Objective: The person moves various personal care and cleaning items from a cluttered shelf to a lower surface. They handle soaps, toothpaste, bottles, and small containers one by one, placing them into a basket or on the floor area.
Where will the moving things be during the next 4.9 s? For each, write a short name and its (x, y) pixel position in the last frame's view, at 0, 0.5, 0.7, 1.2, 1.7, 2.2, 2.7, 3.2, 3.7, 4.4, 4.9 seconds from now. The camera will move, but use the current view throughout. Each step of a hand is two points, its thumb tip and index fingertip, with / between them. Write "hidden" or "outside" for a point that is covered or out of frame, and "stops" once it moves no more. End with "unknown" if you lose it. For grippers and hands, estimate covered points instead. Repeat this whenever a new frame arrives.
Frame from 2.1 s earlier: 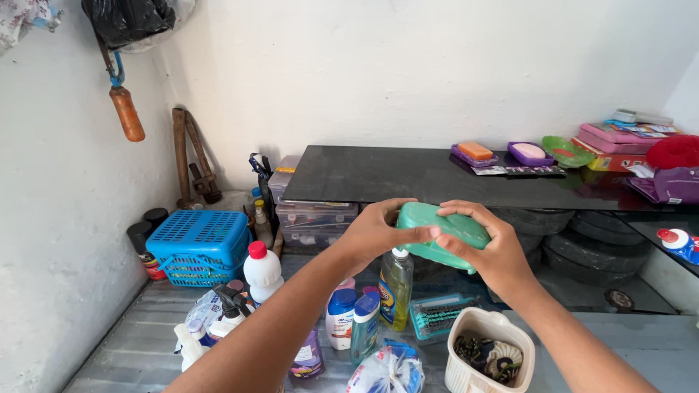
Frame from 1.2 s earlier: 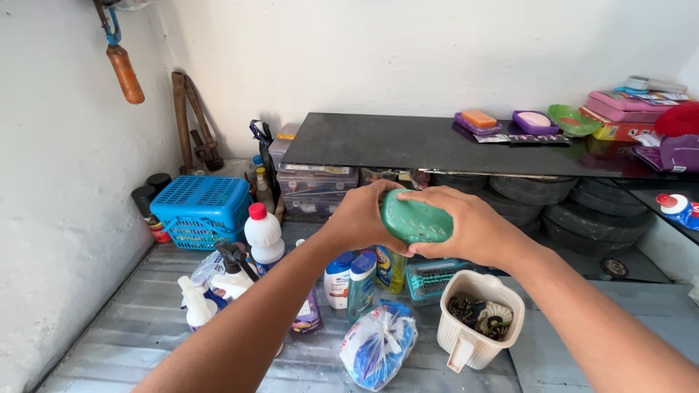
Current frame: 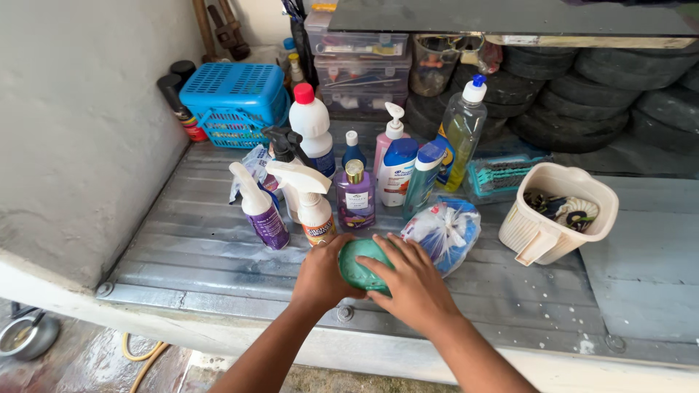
green lidded soap box: (364, 264) (365, 261) (364, 262) (376, 262) (377, 267) (379, 264) (380, 268) (375, 265) (379, 267) (410, 261) (547, 307)
left hand: (364, 298)/(353, 240) (359, 295)/(346, 243) (356, 297)/(345, 237) (365, 276)/(373, 257) (365, 277)/(374, 258) (367, 284)/(378, 246) (365, 286)/(381, 244) (365, 287)/(384, 243) (365, 295)/(369, 247) (398, 291)/(412, 227) (483, 270)/(498, 234)
right hand: (371, 295)/(359, 256) (377, 294)/(375, 284) (377, 300)/(377, 287) (376, 293)/(381, 287) (381, 295)/(382, 257) (375, 290)/(382, 260) (373, 294)/(382, 266) (383, 283)/(384, 262) (403, 262)/(404, 253) (406, 301)/(418, 227) (526, 335)/(576, 308)

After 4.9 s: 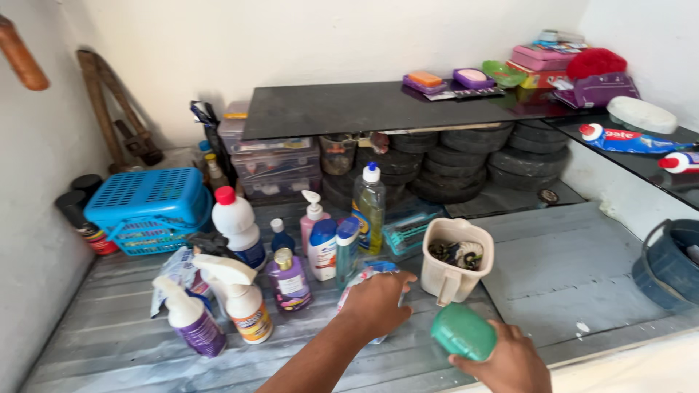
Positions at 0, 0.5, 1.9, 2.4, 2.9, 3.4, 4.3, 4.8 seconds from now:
green lidded soap box: (463, 332) (516, 279) (498, 237) stops
purple dish with orange soap: (425, 81) (425, 81) (425, 81) (425, 81) (425, 81) (434, 85) (441, 88) (482, 162)
left hand: (407, 314)/(411, 279) (429, 258)/(430, 249) (508, 149)/(476, 152) (434, 97)/(419, 119) (413, 76)/(402, 88) (405, 97)/(402, 97) (392, 103)/(393, 98) (434, 153)/(437, 146)
right hand: (455, 362)/(485, 326) (499, 291)/(540, 290) (480, 161)/(473, 151) (478, 140)/(475, 125) (440, 105)/(473, 78) (422, 104)/(456, 75) (443, 118)/(484, 86) (482, 191)/(525, 160)

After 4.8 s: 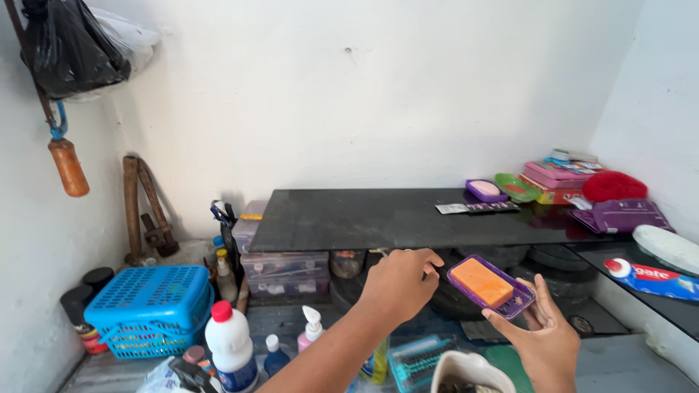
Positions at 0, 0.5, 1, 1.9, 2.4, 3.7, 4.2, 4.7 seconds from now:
purple dish with orange soap: (488, 285) (551, 316) (584, 371) (571, 362) (566, 362) (559, 391) hidden hidden
left hand: (432, 276)/(437, 265) (464, 337)/(457, 323) (432, 383)/(426, 367) (458, 357)/(431, 335) outside/(433, 334) (480, 311)/(467, 259) (452, 245)/(439, 217) (456, 219)/(448, 205)
right hand: (491, 313)/(540, 279) (554, 342)/(599, 307) outside/(628, 365) (558, 376)/(616, 363) (542, 368)/(605, 370) (510, 312)/(505, 300) (492, 266)/(490, 259) (486, 219)/(489, 202)

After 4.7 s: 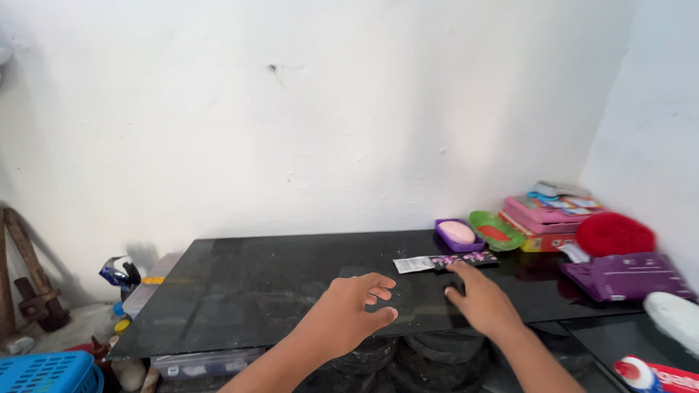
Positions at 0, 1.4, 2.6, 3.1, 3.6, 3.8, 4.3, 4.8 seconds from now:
strip of black sachets: (446, 261) outside hidden hidden hidden hidden hidden hidden
purple dish with pink soap: (459, 235) (459, 235) (459, 235) (459, 235) (472, 250) (453, 259) (407, 318) outside
left hand: (393, 315)/(389, 287) outside (391, 336)/(394, 319) (394, 301)/(394, 284) (396, 313)/(399, 302) (387, 324)/(396, 310) (338, 379)/(350, 361) outside
right hand: (449, 290)/(454, 265) outside (472, 341)/(468, 330) (481, 282)/(480, 254) (468, 272)/(469, 262) (463, 281)/(465, 270) (444, 373)/(429, 357) outside

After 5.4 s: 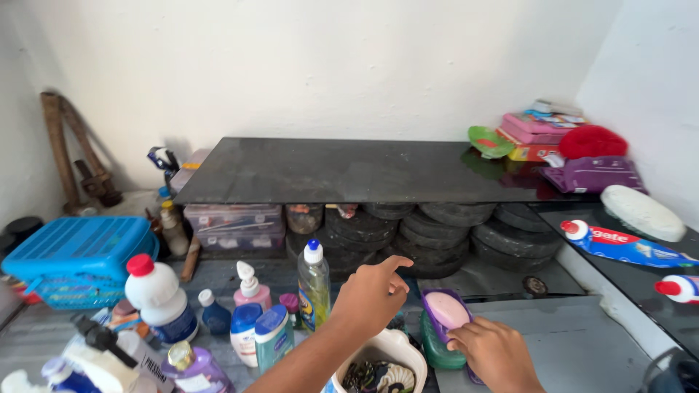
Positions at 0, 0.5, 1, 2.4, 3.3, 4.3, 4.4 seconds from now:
green dish with red soap: (489, 142) (489, 142) (489, 142) (489, 142) (499, 144) (415, 207) (413, 217)
left hand: (399, 294)/(408, 264) (407, 304)/(415, 288) (399, 298)/(405, 278) (408, 185)/(416, 173) (435, 173)/(440, 164) (382, 244)/(393, 230) (386, 255)/(396, 239)
right hand: (451, 344)/(453, 333) (444, 359)/(449, 344) (453, 313)/(452, 298) (495, 198)/(497, 186) (501, 165)/(505, 164) (417, 247)/(424, 236) (423, 259)/(430, 244)

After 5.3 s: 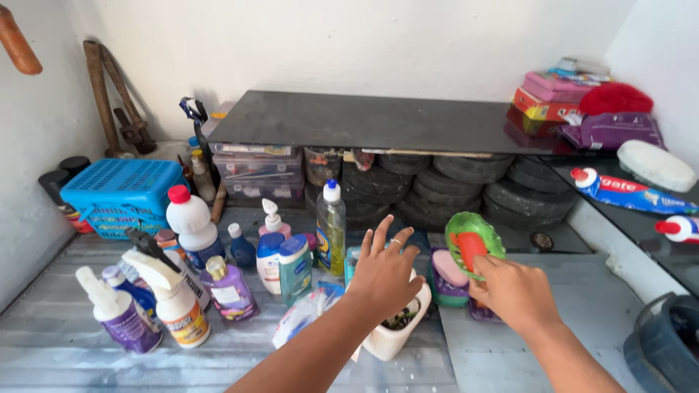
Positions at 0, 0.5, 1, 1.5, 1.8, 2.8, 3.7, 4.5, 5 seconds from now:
green dish with red soap: (474, 246) (511, 271) (476, 305) (471, 314) (475, 321) hidden (458, 318) stops
blue Colgate toothpaste tube: (631, 192) (631, 192) (631, 192) (631, 192) (631, 192) (631, 192) (631, 192) (588, 171) (388, 185)
left hand: (420, 281)/(413, 252) (417, 313)/(408, 263) (423, 299)/(409, 259) (418, 296)/(409, 260) (420, 299)/(410, 261) (380, 168)/(374, 147) (514, 193)/(510, 168) (508, 191)/(502, 171) (401, 182)/(387, 169)
right hand: (472, 280)/(484, 274) (496, 303)/(506, 294) (441, 327)/(453, 321) (419, 307)/(427, 310) (424, 297)/(433, 301) (432, 178)/(445, 190) (566, 208)/(605, 180) (537, 183)/(551, 154) (397, 168)/(395, 157)

